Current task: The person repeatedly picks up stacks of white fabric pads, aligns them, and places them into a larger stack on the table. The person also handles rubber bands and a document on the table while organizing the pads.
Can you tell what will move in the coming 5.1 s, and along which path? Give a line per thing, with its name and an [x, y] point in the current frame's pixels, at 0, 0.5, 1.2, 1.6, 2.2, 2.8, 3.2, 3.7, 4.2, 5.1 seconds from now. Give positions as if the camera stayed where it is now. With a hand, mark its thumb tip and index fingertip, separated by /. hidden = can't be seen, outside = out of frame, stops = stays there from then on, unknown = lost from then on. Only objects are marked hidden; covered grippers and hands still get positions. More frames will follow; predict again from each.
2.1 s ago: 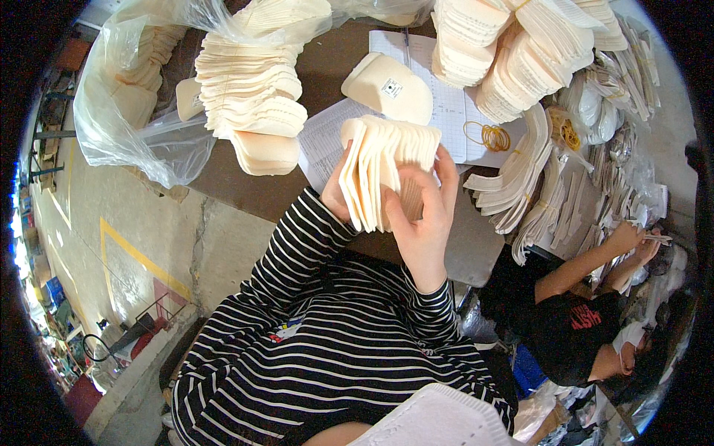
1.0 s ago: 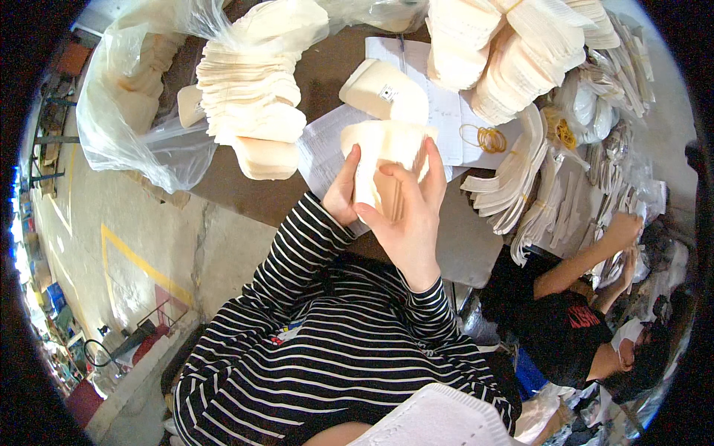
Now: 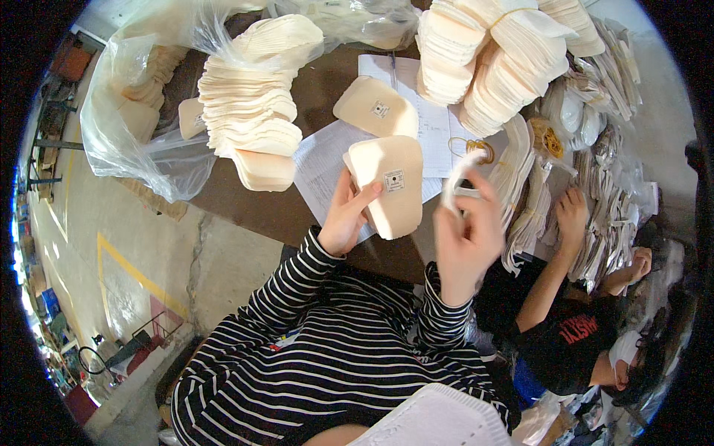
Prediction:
bundle of cream fabric pads: [387, 185] [376, 180] [384, 206] [370, 214] [368, 206] [353, 207] [359, 248] [365, 200] [370, 197] [349, 215]
yellow rubber band: hidden hidden hidden [462, 148] [465, 147] [410, 225] [438, 245] [429, 262] [423, 230] [406, 246]
left hand: [377, 182]/[370, 158] [377, 183]/[365, 161] [369, 228]/[382, 171] [357, 227]/[373, 185] [358, 216]/[359, 176] [327, 193]/[357, 191] [356, 241]/[371, 232] [356, 203]/[374, 194] [349, 194]/[378, 184] [358, 200]/[361, 204]
right hand: [441, 206]/[453, 199] [396, 203]/[401, 198] [390, 222]/[437, 167] [367, 232]/[388, 176] [464, 156]/[469, 156] [410, 200]/[403, 177] [429, 273]/[414, 182] [483, 359]/[485, 315] [449, 217]/[431, 184] [419, 257]/[402, 246]

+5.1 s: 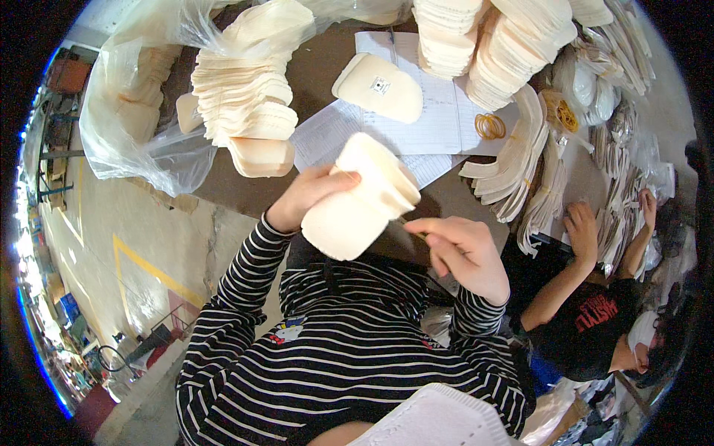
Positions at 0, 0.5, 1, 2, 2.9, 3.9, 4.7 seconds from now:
bundle of cream fabric pads: [357, 197] [400, 195] [451, 169] outside stops
yellow rubber band: [411, 227] [397, 200] hidden hidden hidden hidden hidden
small stack of cream fabric pads: [261, 156] [261, 156] [261, 156] hidden [238, 132] [274, 118] [282, 125]
left hand: [361, 180]/[366, 185] [388, 197]/[373, 143] [387, 202]/[383, 139] [281, 77]/[289, 53] [263, 142]/[235, 86] [278, 123]/[225, 82] [281, 145]/[234, 98]
right hand: [426, 239]/[407, 227] [404, 202]/[438, 161] [473, 165]/[484, 131] [410, 156]/[414, 141] [246, 135]/[227, 111] [307, 135]/[284, 84] [306, 126]/[309, 74]

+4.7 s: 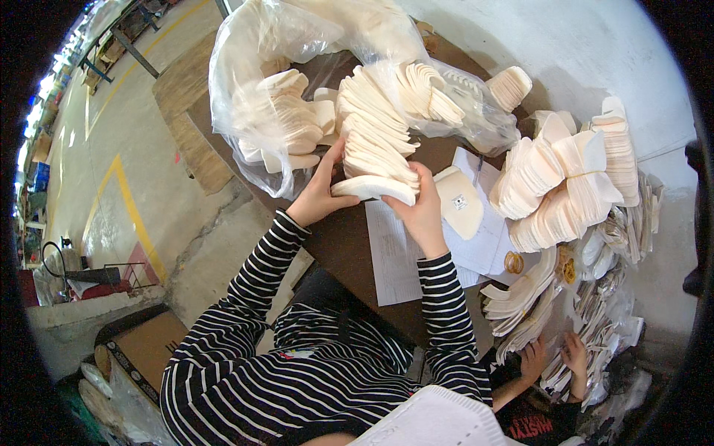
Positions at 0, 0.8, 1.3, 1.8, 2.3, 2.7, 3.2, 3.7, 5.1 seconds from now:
small stack of cream fabric pads: [374, 190] [370, 195] [375, 209] [457, 259] [425, 310] [392, 245] [381, 233] [380, 253] [394, 280]
stack of cream fabric pads with logo: hidden hidden [381, 147] [391, 156] [421, 222] [404, 206] [401, 169] [401, 178] [401, 178]
thick stack of cream fabric pads: hidden hidden [383, 167] [399, 175] [430, 244] [416, 226] [406, 204] [404, 235] [450, 268]
left hand: [359, 203]/[342, 138] [344, 187]/[330, 130] [362, 182]/[344, 120] [379, 198]/[364, 153] [398, 237]/[395, 198] [380, 222]/[378, 184] [360, 249]/[347, 172] [368, 259]/[361, 200] [394, 282]/[407, 235]
right hand: [386, 199]/[412, 159] [382, 202]/[406, 157] [407, 220]/[403, 210] [456, 274]/[478, 276] [423, 312]/[404, 282] [401, 236]/[420, 199] [388, 246]/[407, 200] [393, 260]/[409, 217] [392, 295]/[420, 243]

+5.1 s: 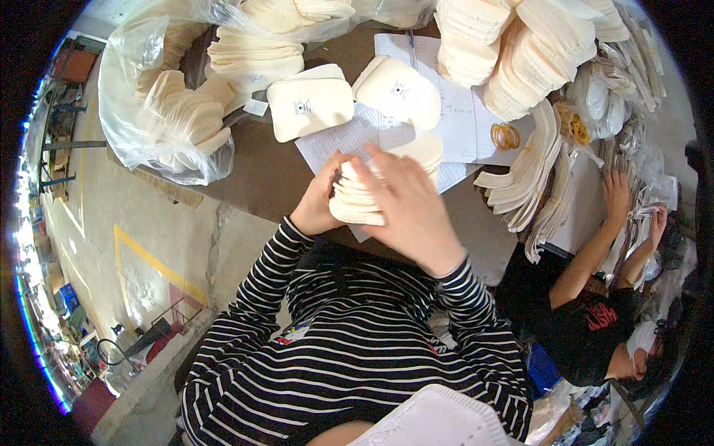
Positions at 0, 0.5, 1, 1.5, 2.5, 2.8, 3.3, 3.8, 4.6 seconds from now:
small stack of cream fabric pads: [357, 212] [381, 219] [363, 189] [365, 205] [382, 208] [368, 216] [370, 203] [368, 220] [417, 240]
thick stack of cream fabric pads: [374, 184] [380, 174] [363, 127] [369, 123] stops
thin stack of cream fabric pads: hidden hidden hidden [365, 188] [385, 189] [376, 168] stops
left hand: [368, 211]/[356, 155] [370, 210]/[343, 138] [352, 208]/[308, 139] [361, 214]/[331, 160] [368, 216]/[348, 191] [370, 228]/[336, 164] [348, 212]/[322, 178] [350, 231]/[341, 206] [361, 230]/[354, 195]
right hand: [368, 227]/[365, 159] [392, 209]/[420, 156] [380, 201]/[411, 143] [383, 217]/[397, 178] [408, 220]/[424, 182] [388, 223]/[404, 180] [392, 217]/[405, 186] [390, 231]/[397, 211] [438, 248]/[444, 226]

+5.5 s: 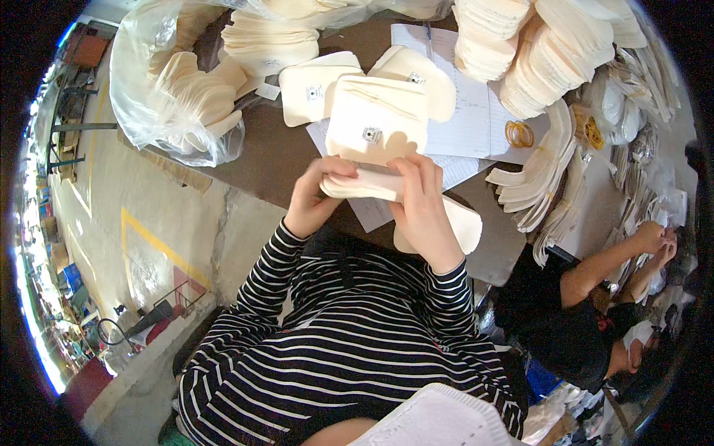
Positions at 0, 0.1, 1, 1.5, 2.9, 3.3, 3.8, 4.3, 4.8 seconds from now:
small stack of cream fabric pads: [452, 226] [452, 226] [452, 226] [452, 226] [439, 226] [435, 220] stops
thin stack of cream fabric pads: [363, 184] [352, 181] [329, 191] [444, 219] [437, 222] stops
thin stack of cream fabric pads: hidden hidden hidden hidden hidden [374, 127] [373, 158] [369, 164] [334, 181]
left hand: [351, 185]/[340, 168] [340, 181]/[322, 168] [313, 196]/[307, 186] [410, 220]/[424, 188] [415, 255]/[442, 196] [361, 136]/[320, 93] [356, 168]/[339, 136] [361, 179]/[338, 127] [327, 193]/[315, 147]
right hand: [395, 195]/[392, 163] [390, 195]/[386, 163] [371, 208]/[369, 187] [456, 237]/[477, 226] [433, 250]/[442, 201] [443, 211]/[455, 175] [409, 183]/[419, 136] [402, 186]/[398, 150] [356, 203]/[362, 168]

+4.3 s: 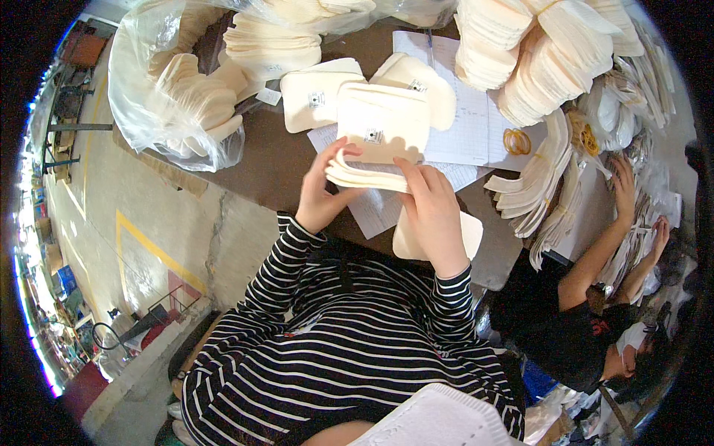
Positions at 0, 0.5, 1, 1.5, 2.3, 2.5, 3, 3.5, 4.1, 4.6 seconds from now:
small stack of cream fabric pads: [435, 232] [435, 232] [435, 232] [435, 232] [435, 232] [434, 233] [433, 234] [435, 235] [431, 226] [419, 213]
thin stack of cream fabric pads: [435, 230] [435, 230] [435, 230] [435, 230] [435, 230] [434, 231] [433, 234] [435, 240] [430, 228] [419, 213]
thin stack of cream fabric pads: [370, 175] [335, 192] [341, 185] [338, 199] [310, 185] [390, 224] [433, 233] [432, 250] [427, 237] [419, 213]
left hand: [362, 190]/[340, 137] [327, 203]/[316, 157] [334, 200]/[312, 155] [340, 203]/[317, 171] [300, 194]/[294, 172] [343, 219]/[345, 183] [405, 236]/[392, 192] [417, 259]/[413, 215] [404, 242]/[409, 195] [359, 150]/[328, 114]
right hand: [403, 197]/[400, 161] [358, 214]/[364, 180] [312, 225]/[305, 180] [366, 215]/[351, 175] [355, 215]/[359, 184] [433, 230]/[449, 197] [457, 241]/[485, 221] [441, 263]/[471, 230] [438, 253]/[460, 220] [462, 229]/[480, 203]

